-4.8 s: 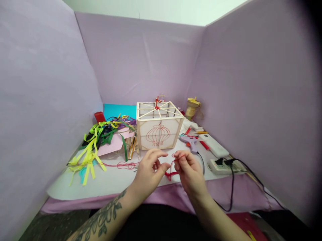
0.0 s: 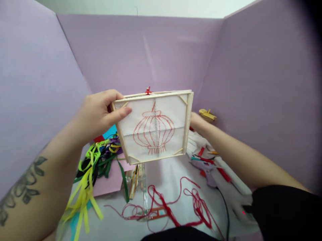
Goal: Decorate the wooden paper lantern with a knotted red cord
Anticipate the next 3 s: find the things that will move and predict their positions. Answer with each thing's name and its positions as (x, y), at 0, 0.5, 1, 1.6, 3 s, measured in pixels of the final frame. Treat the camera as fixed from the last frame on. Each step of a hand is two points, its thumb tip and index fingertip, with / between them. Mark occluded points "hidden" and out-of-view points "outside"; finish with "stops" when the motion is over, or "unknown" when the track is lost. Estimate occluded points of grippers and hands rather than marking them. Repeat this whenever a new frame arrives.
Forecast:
wooden paper lantern: (154, 127) (175, 149) (166, 162) (168, 177) (165, 147)
left hand: (132, 108)/(124, 109) (158, 146)/(155, 144) (150, 155)/(148, 152) (160, 192)/(155, 167) outside/(137, 238)

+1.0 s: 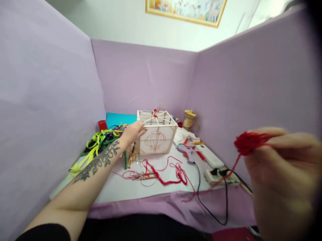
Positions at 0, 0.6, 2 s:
small red yarn ball: (249, 143) (176, 148) hidden
left hand: (146, 128)/(144, 127) (151, 141)/(148, 127) (124, 178)/(133, 175)
right hand: (243, 147)/(260, 147) (177, 150)/(179, 152) (156, 113)/(152, 112)

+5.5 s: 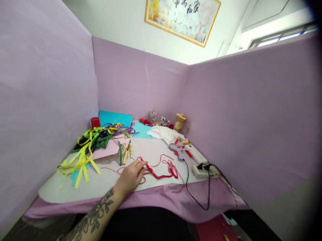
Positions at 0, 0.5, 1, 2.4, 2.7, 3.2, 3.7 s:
small red yarn ball: hidden (133, 161) (132, 153) (155, 159) (147, 158) stops
left hand: (144, 169)/(148, 163) (138, 159)/(140, 154) (132, 157)/(127, 143) (140, 150)/(140, 148) (147, 161)/(151, 154) (145, 209)/(148, 214) (143, 226)/(147, 214)

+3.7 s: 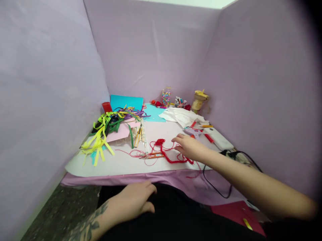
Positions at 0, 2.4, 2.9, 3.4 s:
small red yarn ball: (159, 142) (247, 135) (239, 138) (224, 142)
thick red cord bundle: (174, 161) (129, 98) (131, 121) (131, 121)
thin red cord: (137, 154) (136, 120) hidden hidden
orange thread snips: (153, 155) (153, 155) (156, 157) (145, 151)
left hand: (153, 205)/(157, 195) (127, 93)/(129, 93) (151, 159)/(154, 151) (138, 154)/(138, 152)
right hand: (176, 147)/(171, 143) (241, 134)/(254, 129) (232, 136)/(245, 132) (218, 142)/(228, 137)

